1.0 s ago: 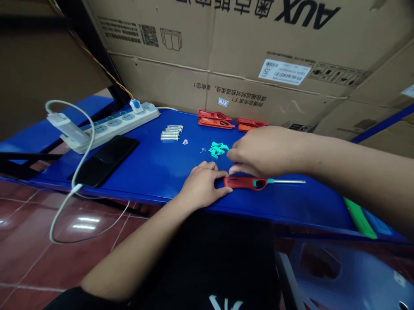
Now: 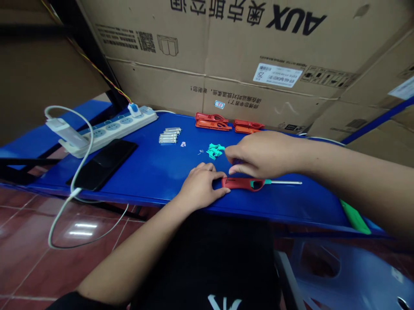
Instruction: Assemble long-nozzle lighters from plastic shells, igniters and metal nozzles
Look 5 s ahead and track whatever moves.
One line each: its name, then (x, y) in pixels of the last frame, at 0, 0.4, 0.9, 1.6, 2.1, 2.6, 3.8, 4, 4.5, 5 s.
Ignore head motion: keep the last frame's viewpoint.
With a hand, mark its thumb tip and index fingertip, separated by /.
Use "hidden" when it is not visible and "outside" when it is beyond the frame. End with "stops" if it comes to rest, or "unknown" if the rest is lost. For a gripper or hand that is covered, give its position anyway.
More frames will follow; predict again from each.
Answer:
red long-nozzle lighter: (255, 183) (261, 185) (281, 173) (259, 196) (266, 191) hidden (237, 173) (239, 175) (316, 191) (329, 190)
left hand: (229, 190)/(226, 178) (242, 194)/(239, 172) (250, 190)/(250, 186) (253, 193)/(244, 204) (246, 180)/(243, 189) (248, 190)/(240, 206) (244, 186)/(238, 200) (250, 192)/(240, 204) (208, 183)/(203, 193) (210, 186)/(205, 192)
right hand: (235, 167)/(237, 163) (272, 158)/(274, 158) (301, 198)/(293, 209) (260, 230)/(245, 201) (263, 225)/(247, 204) unknown

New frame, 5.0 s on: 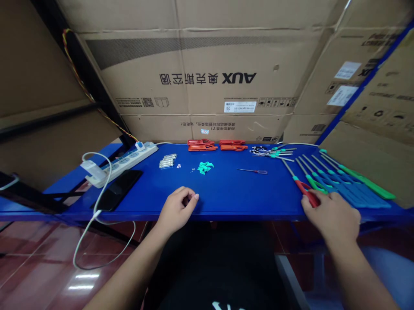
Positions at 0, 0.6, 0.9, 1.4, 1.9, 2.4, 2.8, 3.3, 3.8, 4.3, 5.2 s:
red plastic shell half: (202, 149) (202, 149) (208, 151) (215, 153) (224, 185) stops
metal nozzle with teal collar and igniter wires: hidden hidden hidden hidden (273, 153) (267, 140) (239, 179) (239, 180) (244, 181) (246, 190) (234, 196)
left hand: (198, 194)/(196, 201) (197, 148)/(195, 147) unknown
right hand: (307, 193)/(311, 190) (244, 152)/(244, 151) unknown

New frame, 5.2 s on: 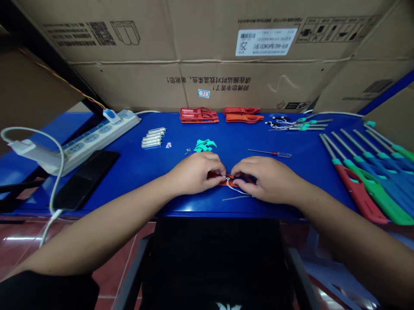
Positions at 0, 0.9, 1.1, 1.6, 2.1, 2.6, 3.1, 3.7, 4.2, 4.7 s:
red plastic shell half: (228, 182) (225, 182) (227, 182) (231, 182) (227, 184) (226, 185) (225, 186) (238, 182) stops
metal nozzle with teal collar and igniter wires: (245, 193) (239, 187) (239, 187) (243, 187) (242, 186) (243, 188) (244, 188) (253, 190) (254, 188) (250, 190)
left hand: (223, 179)/(224, 178) (222, 179)/(228, 178) (224, 181)/(227, 181) (220, 185)/(219, 184) (220, 183)/(229, 182) (225, 181)/(228, 184) (224, 182)/(232, 183) (231, 188)/(237, 187) (233, 187)/(235, 189) (233, 188)/(233, 190)
right hand: (236, 181)/(232, 180) (235, 179)/(229, 178) (235, 179)/(234, 178) (241, 179)/(238, 181) (241, 179)/(238, 182) (240, 180)/(238, 184) (237, 178)/(235, 183) (259, 194)/(252, 192) (261, 189)/(252, 190) (254, 194)/(246, 190)

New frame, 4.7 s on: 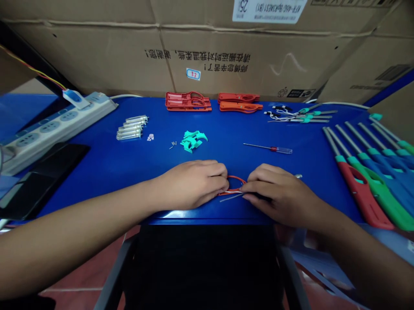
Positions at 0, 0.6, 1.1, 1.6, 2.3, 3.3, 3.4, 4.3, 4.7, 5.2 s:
red plastic shell half: (231, 185) (230, 186) (228, 189) (229, 190) (228, 187) (233, 191) (233, 191) (241, 202) (240, 207) (233, 198)
metal nozzle with teal collar and igniter wires: (244, 193) (239, 192) (240, 194) (243, 194) (246, 190) (261, 191) (262, 191) (254, 195) (252, 195) (256, 198)
left hand: (225, 191)/(225, 192) (224, 194)/(226, 197) (228, 205)/(223, 201) (226, 202)/(225, 203) (225, 196)/(225, 198) (227, 203)/(225, 204) (227, 206)/(224, 205) (240, 198)/(243, 202) (239, 199)/(240, 204) (233, 202)/(239, 196)
right hand: (248, 198)/(240, 193) (250, 194)/(239, 194) (249, 199)/(240, 198) (245, 195)/(240, 199) (245, 196)/(239, 194) (261, 197)/(248, 187) (264, 197)/(249, 188) (258, 200)/(245, 196) (256, 201)/(243, 196) (255, 202)/(243, 199)

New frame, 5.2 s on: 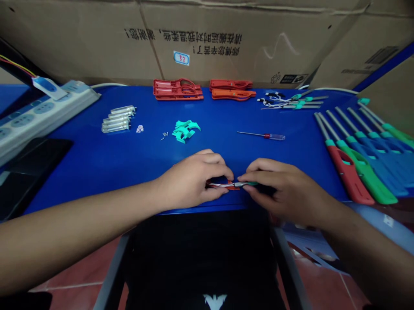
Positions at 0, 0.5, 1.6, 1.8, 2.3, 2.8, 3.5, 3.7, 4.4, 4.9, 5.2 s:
red plastic shell half: (227, 185) (232, 188) (232, 187) (232, 186) (231, 188) (227, 183) (222, 186) (223, 186) (218, 184) (214, 182) (210, 184)
metal nozzle with teal collar and igniter wires: (250, 183) (251, 181) (261, 176) (252, 178) (242, 178) (240, 183) (242, 189) (241, 189) (240, 185) stops
left hand: (228, 189)/(234, 183) (232, 187)/(235, 185) (234, 185)/(235, 183) (234, 184)/(236, 183) (230, 183)/(230, 180) (229, 186)/(232, 180) (224, 193)/(234, 183) (226, 192)/(232, 183) (214, 194)/(221, 180) (211, 190)/(216, 189) (206, 195)/(206, 190)
right hand: (249, 188)/(237, 185) (249, 184)/(243, 182) (260, 179)/(252, 175) (249, 183)/(238, 169) (247, 182)/(232, 176) (246, 186)/(233, 181) (246, 191)/(235, 187) (246, 190)/(234, 187) (245, 183)/(236, 184) stops

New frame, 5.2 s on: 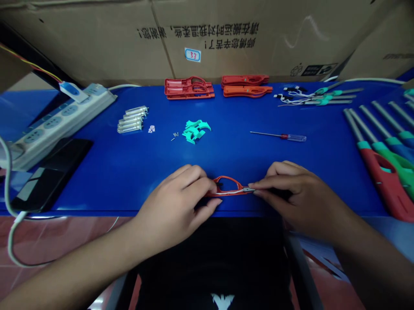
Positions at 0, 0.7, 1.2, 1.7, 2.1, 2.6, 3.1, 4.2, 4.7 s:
metal nozzle with teal collar and igniter wires: (250, 189) (251, 192) (251, 191) (251, 191) (250, 192) (251, 192) (250, 191) (238, 195) (237, 195)
left hand: (216, 199)/(216, 194) (212, 202)/(210, 197) (210, 200)/(211, 195) (213, 197)/(213, 198) (216, 212)/(219, 209) (225, 228)/(222, 225) (220, 199)/(225, 201) (211, 202)/(216, 205) (210, 202)/(217, 202)
right hand: (257, 189)/(247, 188) (260, 190)/(248, 189) (260, 191)/(248, 189) (259, 191)/(247, 189) (258, 191)/(247, 190) (259, 190)/(247, 189) (258, 193)/(248, 189) (238, 197)/(231, 197) (238, 200)/(231, 196)

